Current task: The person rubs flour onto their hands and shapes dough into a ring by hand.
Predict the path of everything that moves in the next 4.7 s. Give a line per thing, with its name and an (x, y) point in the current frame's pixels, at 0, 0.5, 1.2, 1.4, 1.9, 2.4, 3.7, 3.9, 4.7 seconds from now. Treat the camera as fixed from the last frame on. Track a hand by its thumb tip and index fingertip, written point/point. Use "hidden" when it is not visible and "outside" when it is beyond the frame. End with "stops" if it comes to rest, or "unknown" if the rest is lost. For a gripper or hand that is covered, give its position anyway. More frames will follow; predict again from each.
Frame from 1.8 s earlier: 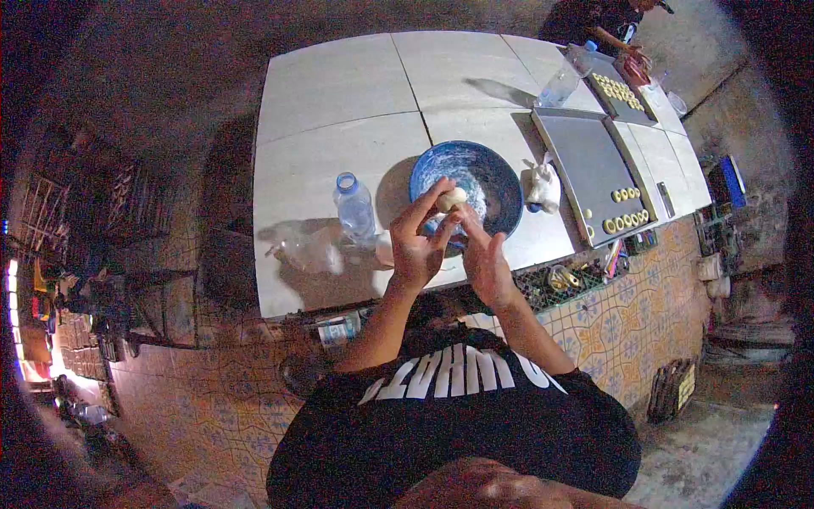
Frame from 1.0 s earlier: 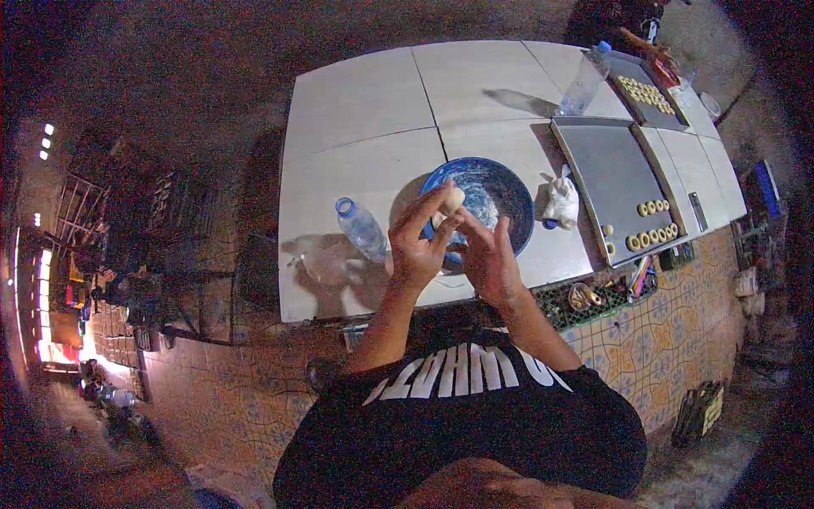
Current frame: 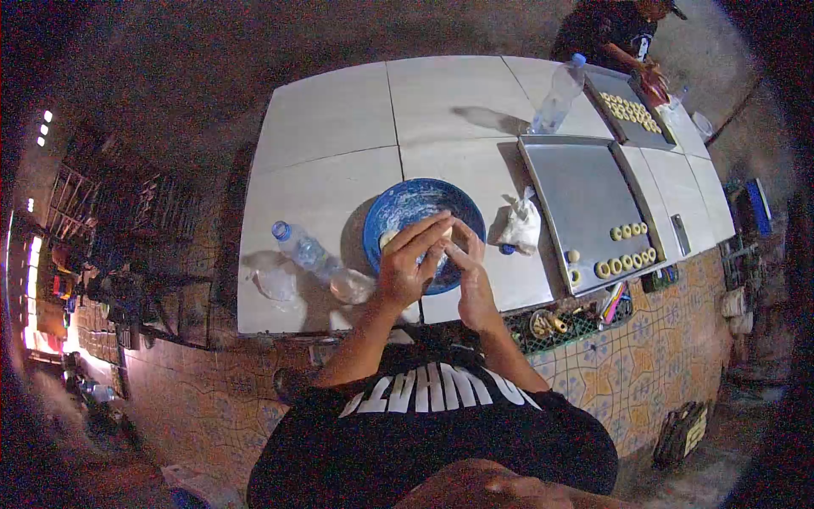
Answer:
small piece of pale dough: (446, 234) (445, 229) (442, 221) (446, 225) (461, 233) (469, 231) (461, 236) (458, 234) (444, 242)
left hand: (441, 239)/(447, 218) (451, 226)/(462, 206) (448, 229)/(458, 211) (453, 238)/(461, 215) (468, 250)/(478, 222) (471, 248)/(482, 234) (464, 248)/(473, 224) (463, 244)/(470, 224) (446, 257)/(453, 229)
right hand: (471, 271)/(437, 238) (516, 228)/(449, 214) (516, 218)/(448, 216) (513, 218)/(447, 214) (528, 233)/(463, 231) (530, 235)/(467, 235) (505, 243)/(458, 230) (506, 249)/(452, 241) (502, 239)/(445, 241)

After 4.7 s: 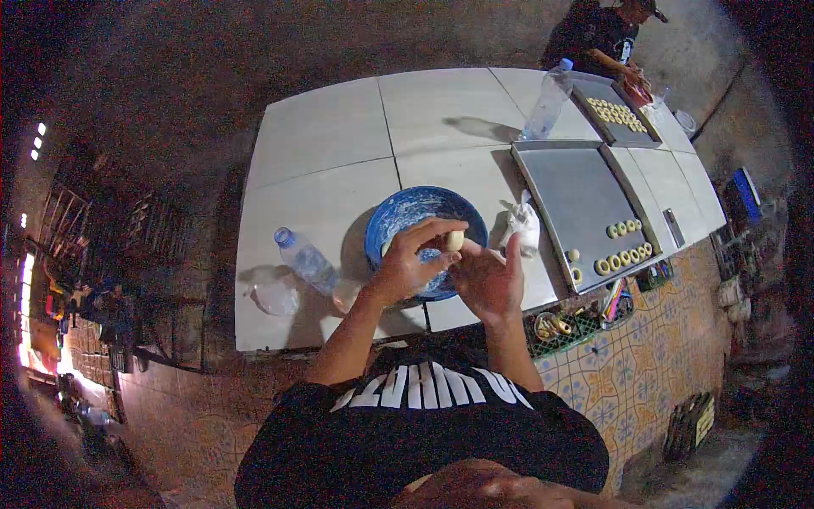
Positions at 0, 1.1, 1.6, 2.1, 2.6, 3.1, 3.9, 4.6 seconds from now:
small piece of pale dough: (454, 241) (447, 222) (435, 245) (432, 240) (431, 241) (442, 241) (450, 232) (455, 228)
left hand: (457, 256)/(463, 226) (435, 238)/(430, 213) (438, 263)/(445, 228) (430, 251)/(436, 232) (427, 250)/(431, 235) (438, 257)/(437, 247) (430, 245)/(428, 233) (435, 235)/(434, 225)
right hand: (510, 236)/(455, 240) (493, 245)/(439, 224) (502, 239)/(430, 239) (503, 236)/(433, 234) (500, 237)/(433, 240) (508, 237)/(443, 238) (497, 255)/(440, 229) (494, 259)/(449, 230)

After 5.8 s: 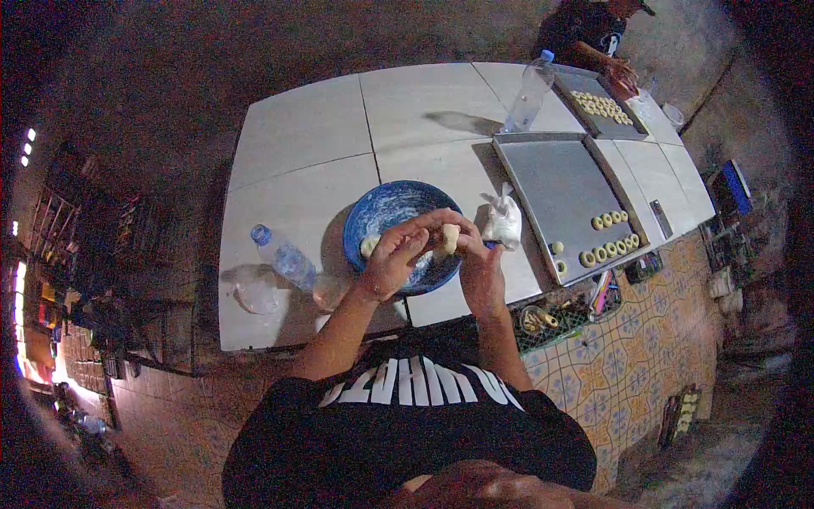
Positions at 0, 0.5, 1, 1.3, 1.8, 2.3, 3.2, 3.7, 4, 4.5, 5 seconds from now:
small piece of pale dough: (449, 238) (452, 249) (452, 248) (451, 257) (460, 252) (463, 254) (459, 249) (463, 245) (454, 263) (448, 246) (439, 250)
left hand: (435, 239)/(448, 213) (440, 260)/(456, 234) (448, 270)/(460, 233) (455, 267)/(470, 249) (465, 269)/(476, 253) (464, 272)/(473, 240) (453, 234)/(467, 235) (467, 256)/(470, 239) (458, 238)/(465, 257) (436, 231)/(446, 233) (448, 259)/(452, 238)
right hand: (504, 246)/(442, 234) (513, 234)/(449, 241) (507, 244)/(442, 247) (509, 244)/(444, 244) (510, 251)/(449, 246) (512, 245)/(459, 250) (497, 246)/(454, 248) (501, 250)/(456, 244) (480, 261)/(454, 262) (488, 267)/(446, 246) (481, 265)/(442, 249)

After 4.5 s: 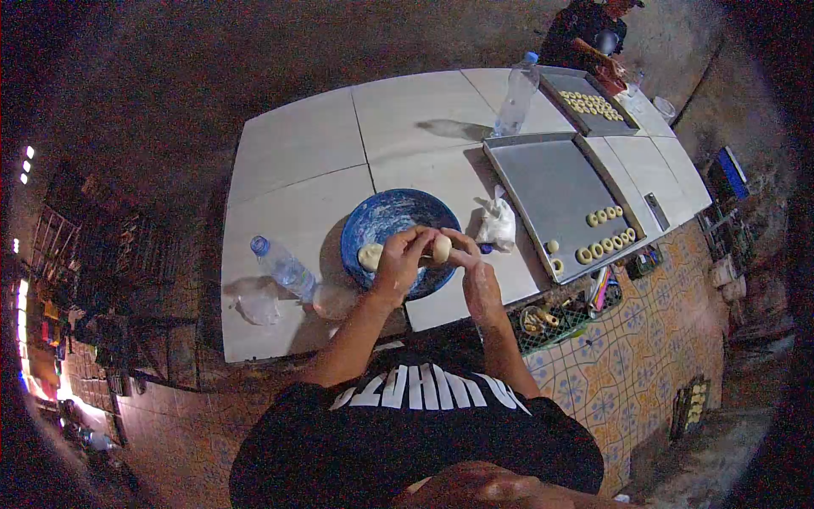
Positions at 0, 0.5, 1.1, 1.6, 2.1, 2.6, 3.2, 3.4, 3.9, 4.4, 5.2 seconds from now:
small piece of pale dough: (440, 248) (431, 252) (421, 266) (440, 241) (446, 232) (446, 236) (449, 233) (441, 233) (442, 236) (451, 240) (439, 233)
left hand: (429, 235)/(439, 237) (441, 260)/(443, 240) (428, 243)/(435, 250) (426, 232)/(440, 235) (449, 245)/(443, 223) (438, 240)/(445, 234) (441, 243)/(446, 239) (426, 231)/(439, 223) (429, 226)/(441, 221) (439, 241)/(443, 248) (422, 233)/(432, 215)
right hand: (479, 266)/(438, 248) (472, 264)/(433, 251) (425, 283)/(420, 264) (449, 266)/(441, 239) (443, 272)/(451, 235) (447, 265)/(452, 236) (463, 233)/(450, 231) (449, 241)/(443, 239) (464, 237)/(443, 241) (493, 234)/(457, 218) (477, 244)/(447, 226)

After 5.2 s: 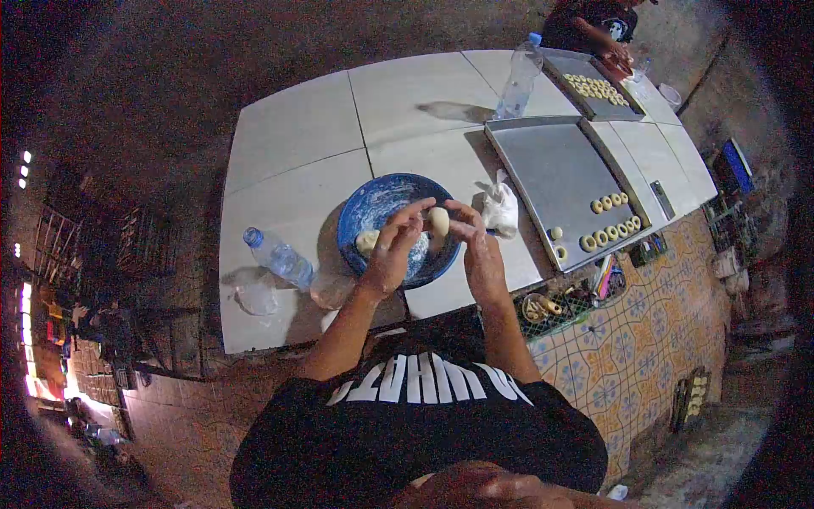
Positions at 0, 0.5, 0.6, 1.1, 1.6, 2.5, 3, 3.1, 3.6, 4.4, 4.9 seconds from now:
small piece of pale dough: (438, 221) (444, 226) (441, 225) (436, 221) (428, 228) (438, 219) (426, 226) (422, 229) (419, 223) (415, 225) (417, 219)
left hand: (419, 222)/(430, 202) (427, 214)/(445, 204) (419, 210)/(445, 204) (418, 225)/(430, 212) (409, 213)/(432, 216) (437, 228)/(432, 213) (421, 225)/(419, 215) (418, 226)/(416, 215) (408, 224)/(403, 206) (413, 222)/(407, 205) (415, 226)/(412, 213)
right hand: (477, 234)/(445, 214) (459, 229)/(447, 221) (457, 234)/(443, 229) (448, 233)/(436, 224) (433, 247)/(436, 230) (446, 227)/(443, 213) (430, 229)/(430, 208) (424, 231)/(421, 216) (418, 230)/(419, 212) (419, 238)/(418, 213) (420, 228)/(420, 204)

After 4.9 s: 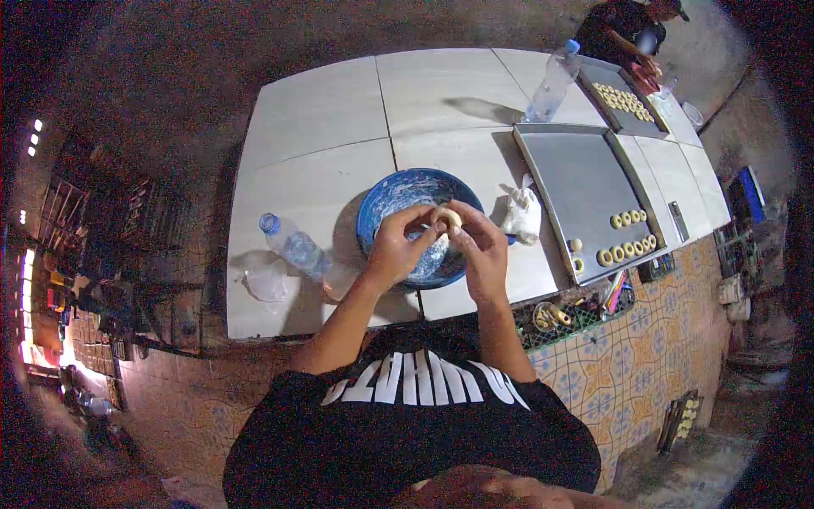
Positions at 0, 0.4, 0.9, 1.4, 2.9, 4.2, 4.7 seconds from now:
small piece of pale dough: (446, 220) (436, 228) (444, 230) (446, 228) (446, 237) (481, 247) (464, 250)
left hand: (443, 228)/(440, 213) (435, 227)/(435, 207) (435, 230)/(436, 215) (435, 237)/(435, 216) (443, 245)/(442, 215) (485, 259)/(489, 236) (461, 262)/(470, 237)
right hand: (449, 230)/(451, 205) (436, 241)/(440, 216) (439, 244)/(446, 216) (452, 237)/(453, 225) (448, 248)/(450, 216) (498, 255)/(497, 233) (478, 246)/(473, 237)

